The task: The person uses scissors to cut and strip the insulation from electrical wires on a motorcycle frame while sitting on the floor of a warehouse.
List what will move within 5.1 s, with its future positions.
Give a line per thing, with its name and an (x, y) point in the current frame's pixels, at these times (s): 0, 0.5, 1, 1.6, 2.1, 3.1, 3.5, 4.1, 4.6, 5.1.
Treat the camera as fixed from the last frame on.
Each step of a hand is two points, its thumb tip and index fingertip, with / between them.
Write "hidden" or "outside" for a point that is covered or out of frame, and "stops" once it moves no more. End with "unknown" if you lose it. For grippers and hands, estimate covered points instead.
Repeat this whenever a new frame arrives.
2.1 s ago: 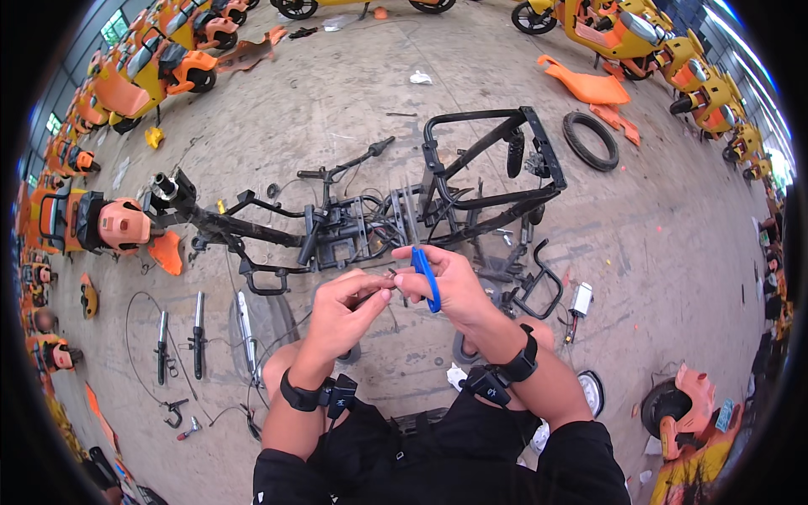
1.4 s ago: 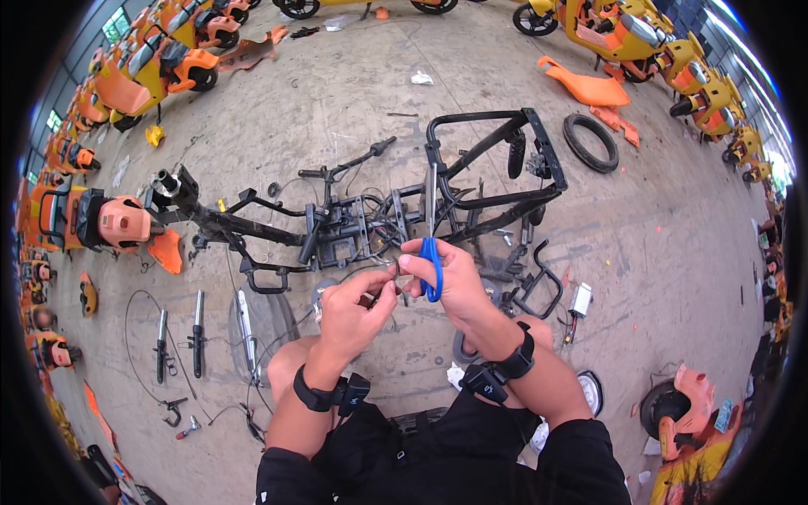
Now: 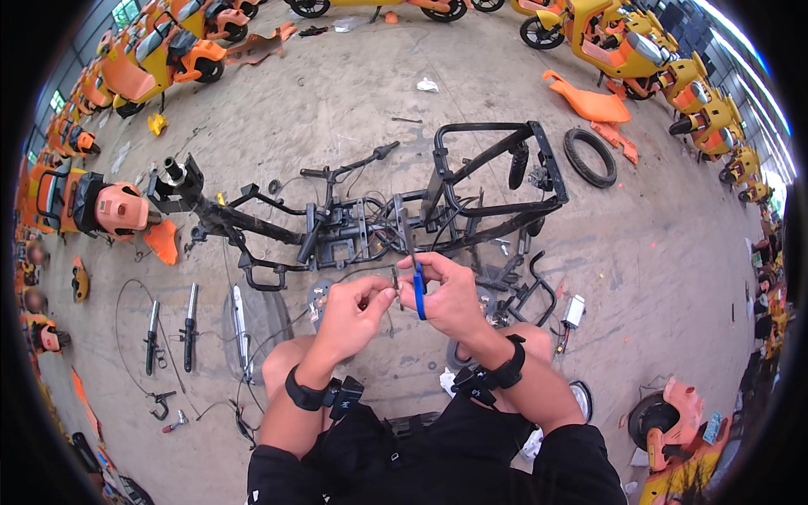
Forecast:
blue-handled scissors: (417, 268) (404, 268) (374, 264) (391, 242) (399, 255) (403, 266) (469, 218) (452, 252) (452, 254) (443, 257)
thin black electrical wire: (395, 285) (390, 282) (362, 276) (369, 277) (384, 269) (393, 281) (397, 303) (402, 277) (412, 274) (410, 279)
left hand: (391, 293)/(393, 291) (381, 292)/(382, 286) (365, 285)/(369, 288) (360, 279)/(361, 283) (380, 280)/(382, 280) (392, 285)/(396, 280) (390, 311)/(397, 311) (401, 289)/(406, 274) (409, 288)/(408, 276) (405, 291)/(406, 281)
right hand: (401, 289)/(407, 262) (393, 290)/(397, 263) (381, 282)/(387, 258) (395, 259)/(401, 237) (393, 274)/(400, 248) (403, 280)/(408, 256) (454, 231)/(463, 219) (419, 271)/(424, 244) (419, 278)/(426, 250) (416, 282)/(421, 253)

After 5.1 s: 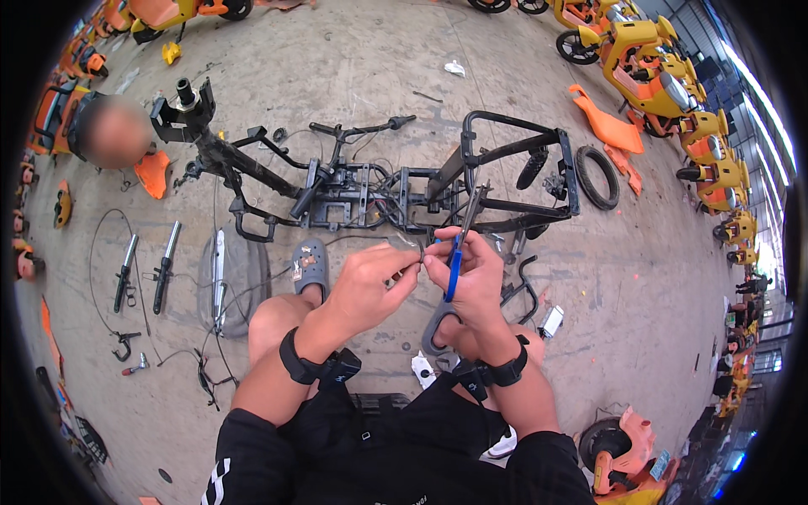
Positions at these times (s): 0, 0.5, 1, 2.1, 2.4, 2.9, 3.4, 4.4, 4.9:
blue-handled scissors: (460, 241) (451, 240) (446, 240) (445, 241) (443, 243) (433, 244) (450, 238) (471, 238) (482, 231)
left hand: (414, 269)/(418, 258) (413, 270)/(412, 258) (411, 266)/(409, 257) (409, 266)/(408, 258) (407, 265)/(405, 260) (403, 268)/(402, 264) (406, 262)/(409, 254) (401, 257)/(405, 249) (399, 245)/(404, 234)
right hand: (427, 261)/(437, 232) (424, 259)/(432, 232) (420, 258)/(429, 231) (419, 262)/(428, 234) (419, 262)/(429, 236) (414, 265)/(422, 241) (421, 259)/(432, 228) (435, 252)/(450, 219) (447, 240)/(453, 214)

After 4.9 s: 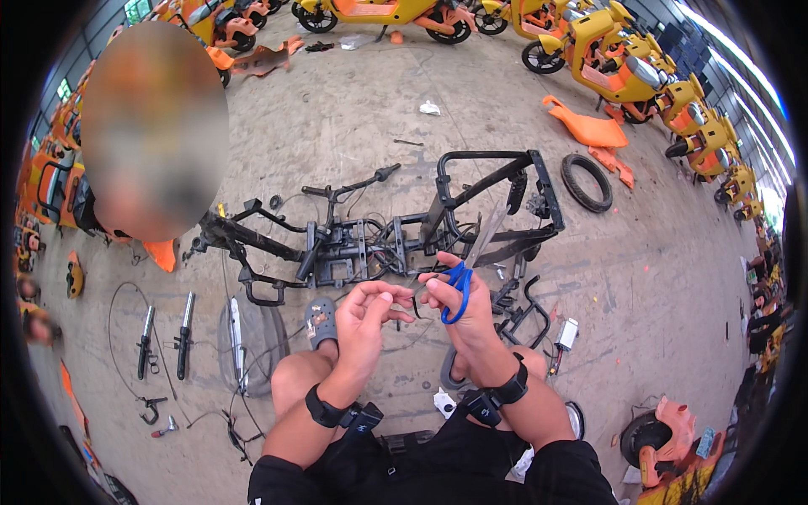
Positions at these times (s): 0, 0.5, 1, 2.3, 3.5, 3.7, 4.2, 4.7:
blue-handled scissors: (465, 269) (463, 264) (460, 270) (421, 269) (404, 273) (402, 273) (392, 269) (410, 270)
thin black electrical wire: (415, 297) (410, 293) (419, 294) (370, 274) (370, 278) (367, 281) (356, 280) (371, 282)
left hand: (390, 295)/(394, 285) (395, 293)/(396, 285) (407, 295)/(408, 287) (363, 270)/(364, 266) (351, 275)/(355, 272) (339, 276)/(344, 271) (331, 274)/(333, 264) (338, 265)/(344, 259)
right hand: (433, 284)/(436, 257) (432, 280)/(433, 256) (430, 287)/(435, 260) (396, 292)/(398, 266) (389, 301)/(381, 281) (387, 305)/(377, 281) (376, 300)/(370, 278) (395, 300)/(386, 278)

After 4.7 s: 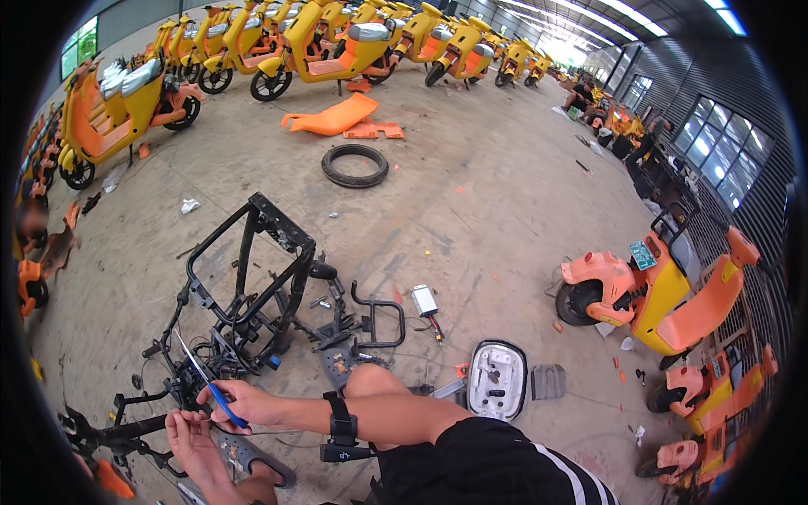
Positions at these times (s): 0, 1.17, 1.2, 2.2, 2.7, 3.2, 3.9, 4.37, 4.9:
blue-handled scissors: (211, 386) (211, 386) (215, 383) (214, 386) (231, 379) (232, 382) (217, 384) (213, 392) (215, 400)
thin black electrical wire: (199, 414) (199, 421) (203, 418) (219, 419) (234, 427) (226, 413) (216, 404) (209, 404) (202, 403)
left hand: (174, 417)/(175, 409) (161, 424)/(158, 414) (168, 420)/(163, 409) (220, 419)/(229, 419) (220, 410)/(229, 406) (237, 429)/(241, 423) (212, 410)/(219, 405) (203, 404)/(220, 409) (189, 407)/(196, 397)
right hand: (217, 418)/(205, 404) (218, 417)/(207, 403) (220, 416)/(209, 401) (222, 416)/(205, 402) (236, 409)/(220, 394) (250, 420)/(236, 407) (215, 414)/(208, 402) (214, 422)/(208, 403) (218, 431)/(203, 407)

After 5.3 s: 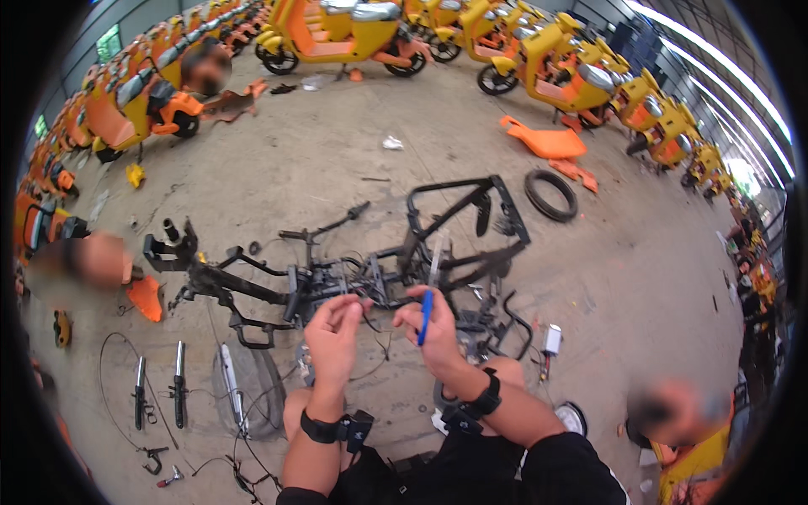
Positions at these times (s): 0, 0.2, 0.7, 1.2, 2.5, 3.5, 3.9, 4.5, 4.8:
blue-handled scissors: (429, 292) (409, 301) (422, 287) (442, 280) (445, 286) (431, 304) (431, 302) (420, 307) (424, 300)
thin black electrical wire: (362, 309) (371, 315) (382, 321) (400, 323) (378, 313) (398, 318) (395, 320) (386, 333) (388, 338)
left hand: (355, 305)/(357, 298) (362, 310)/(364, 303) (372, 322)/(373, 315) (396, 337)/(403, 338) (380, 324)/(383, 317) (394, 324)/(394, 305) (405, 329)/(400, 303) (376, 329)/(377, 325) (381, 328)/(385, 329)
right hand: (405, 312)/(410, 292) (394, 325)/(390, 307) (396, 308)/(398, 284) (422, 298)/(419, 275) (416, 296)/(420, 282) (404, 327)/(404, 313) (406, 323)/(404, 311) (399, 326)/(398, 304) (403, 320)/(399, 297)

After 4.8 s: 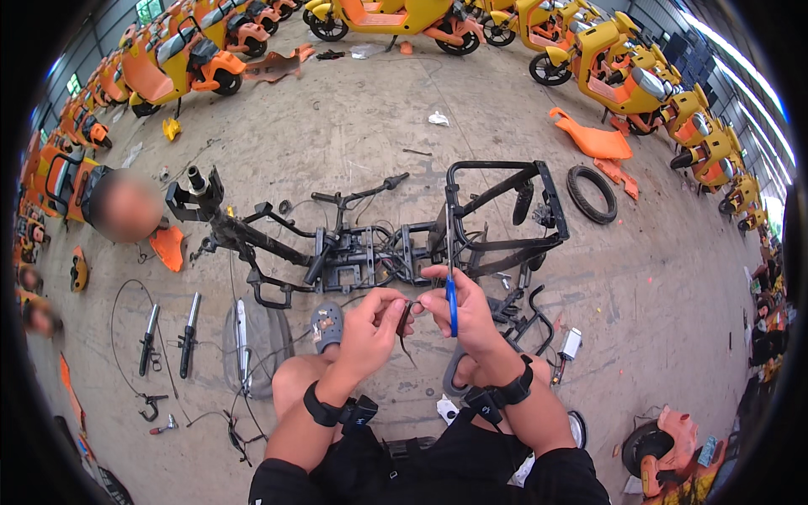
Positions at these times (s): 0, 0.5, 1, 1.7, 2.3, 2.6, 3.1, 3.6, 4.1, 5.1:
blue-handled scissors: (451, 279) (461, 269) (435, 320) (426, 310) (425, 312) (427, 311) (428, 314) (427, 322) (448, 293) (461, 277)
thin black electrical wire: (407, 314) (408, 310) (399, 294) (406, 307) (404, 311) (405, 312) (402, 311) (398, 315) (400, 312) (409, 307)
left hand: (401, 303)/(405, 304) (404, 302)/(410, 300) (391, 288)/(399, 287) (403, 305)/(410, 301) (404, 299)/(411, 299) (403, 296)/(409, 300) (399, 297)/(407, 303) (394, 303)/(403, 308) (395, 304)/(402, 307) (406, 313)/(411, 310)
right hand: (425, 297)/(425, 273) (435, 281)/(435, 268) (423, 357)/(419, 322) (413, 343)/(422, 306) (413, 338)/(421, 302) (415, 337)/(422, 301) (413, 344)/(420, 305) (417, 352)/(408, 323) (422, 321)/(419, 288) (424, 301)/(428, 273)

